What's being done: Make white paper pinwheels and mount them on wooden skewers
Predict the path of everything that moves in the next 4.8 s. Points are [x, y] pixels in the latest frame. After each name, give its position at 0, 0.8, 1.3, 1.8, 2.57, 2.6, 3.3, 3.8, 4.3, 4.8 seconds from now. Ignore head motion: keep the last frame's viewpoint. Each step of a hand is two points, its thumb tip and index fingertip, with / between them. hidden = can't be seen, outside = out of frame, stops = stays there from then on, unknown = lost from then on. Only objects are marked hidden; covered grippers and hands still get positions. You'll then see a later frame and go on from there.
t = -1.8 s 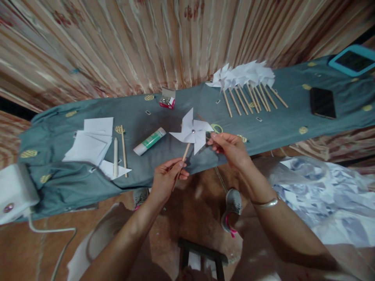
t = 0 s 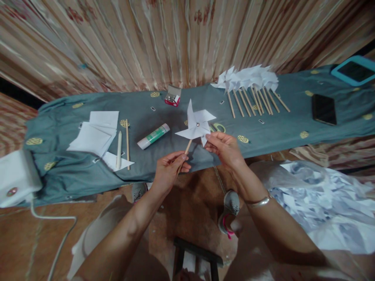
white paper pinwheel on a wooden stick: [197, 127] [197, 127] [198, 127] [190, 122] [203, 133] [203, 133] [199, 131] [198, 129] stops
right hand: [204, 135]/[207, 140] [199, 139]/[203, 147] [195, 140]/[199, 148] [200, 139]/[203, 150] [216, 126]/[216, 129] [216, 126]/[216, 129] [210, 130]/[213, 134] [207, 133]/[210, 135] [204, 134]/[207, 138] [201, 136]/[203, 141]

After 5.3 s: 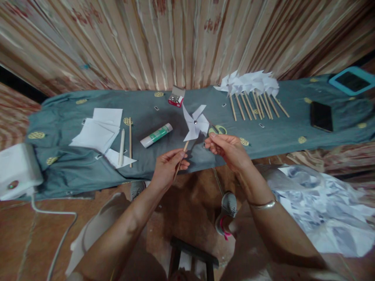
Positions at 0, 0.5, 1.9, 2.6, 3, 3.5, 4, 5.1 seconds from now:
white paper pinwheel on a wooden stick: [195, 125] [204, 133] [207, 135] [203, 131] [202, 131] [201, 130] [201, 130] [199, 125]
left hand: [189, 152]/[186, 151] [194, 159]/[193, 159] [195, 160]/[194, 160] [193, 156]/[192, 157] [193, 157]/[192, 156] [193, 156]/[191, 155] [193, 155]/[191, 155] [191, 153]/[189, 154]
right hand: [209, 133]/[207, 142] [216, 128]/[216, 128] [210, 132]/[210, 135] [215, 129]/[215, 136] [213, 131]/[213, 137] [209, 131]/[210, 137] [205, 133]/[207, 138] [223, 121]/[224, 122]

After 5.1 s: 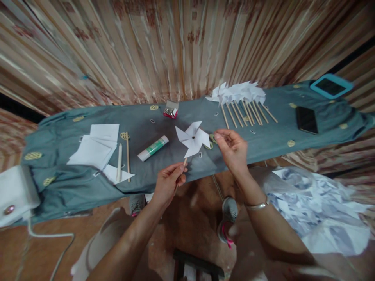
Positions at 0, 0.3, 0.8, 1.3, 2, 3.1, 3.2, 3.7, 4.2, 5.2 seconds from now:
white paper pinwheel on a wooden stick: [193, 139] [199, 142] [203, 145] [203, 147] [202, 147] [201, 145] [201, 145] [200, 144] stops
left hand: [188, 166]/[186, 166] [193, 168]/[192, 169] [198, 171]/[196, 171] [197, 173]/[195, 172] [196, 173]/[194, 172] [194, 172]/[193, 172] [195, 172]/[194, 172] [194, 172]/[193, 171] stops
right hand: [215, 135]/[217, 134] [209, 136]/[209, 135] [212, 139]/[208, 140] [212, 142]/[210, 147] [207, 145]/[208, 150] [209, 142]/[209, 150] [209, 143]/[208, 151] [205, 146]/[208, 157] [210, 144]/[209, 158] [201, 151]/[201, 162]

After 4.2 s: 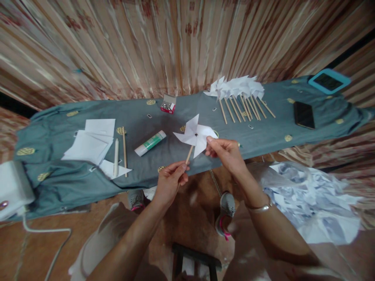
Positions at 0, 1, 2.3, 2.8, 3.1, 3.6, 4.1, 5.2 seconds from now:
white paper pinwheel on a wooden stick: [195, 137] [196, 137] [199, 146] [202, 146] [201, 145] [198, 143] [197, 141] [198, 138]
left hand: [190, 165]/[189, 164] [189, 164]/[189, 164] [191, 172]/[190, 171] [194, 171]/[193, 171] [193, 171]/[192, 170] [190, 168]/[189, 167] [191, 167]/[189, 166] [194, 164]/[191, 164]
right hand: [207, 138]/[206, 152] [197, 145]/[198, 157] [204, 141]/[204, 141] [202, 144]/[203, 142] [203, 142]/[204, 143] [208, 140]/[209, 145] [206, 142]/[208, 146] [201, 145]/[201, 147]

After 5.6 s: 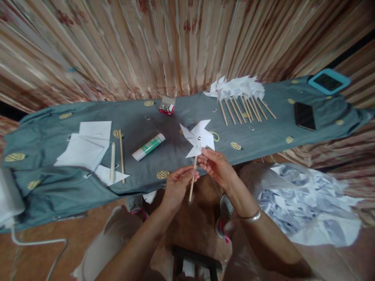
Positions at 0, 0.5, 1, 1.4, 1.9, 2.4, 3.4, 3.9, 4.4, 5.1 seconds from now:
white paper pinwheel on a wooden stick: [199, 140] [195, 133] [184, 126] [179, 124] [213, 86] [214, 90] [212, 95] [208, 96] stops
left hand: [199, 170]/[196, 168] [198, 164]/[196, 162] [190, 160]/[188, 157] [183, 161]/[180, 154] [174, 166]/[171, 156] [178, 167]/[176, 158] [183, 170]/[180, 161] [179, 180]/[179, 179] unknown
right hand: [202, 150]/[202, 153] [200, 154]/[198, 156] [184, 174]/[187, 174] [179, 172]/[184, 174] [217, 124]/[219, 127] [218, 117]/[221, 118] [216, 115]/[223, 112] [189, 138]/[189, 133] [178, 145]/[181, 134] [178, 145]/[181, 134]

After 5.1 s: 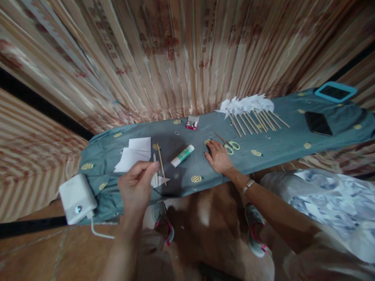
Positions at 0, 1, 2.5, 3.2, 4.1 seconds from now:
white paper square: [127, 159] [131, 158] [131, 160] [127, 157] [213, 160]
left hand: [155, 166]/[155, 172] [142, 164]/[137, 159] [130, 162]/[130, 171] [125, 159]/[124, 157] [216, 172]/[217, 171]
right hand: [206, 153]/[206, 144] [206, 153]/[207, 144] [206, 153]/[207, 144] [207, 152]/[207, 144] [223, 165]/[218, 164]

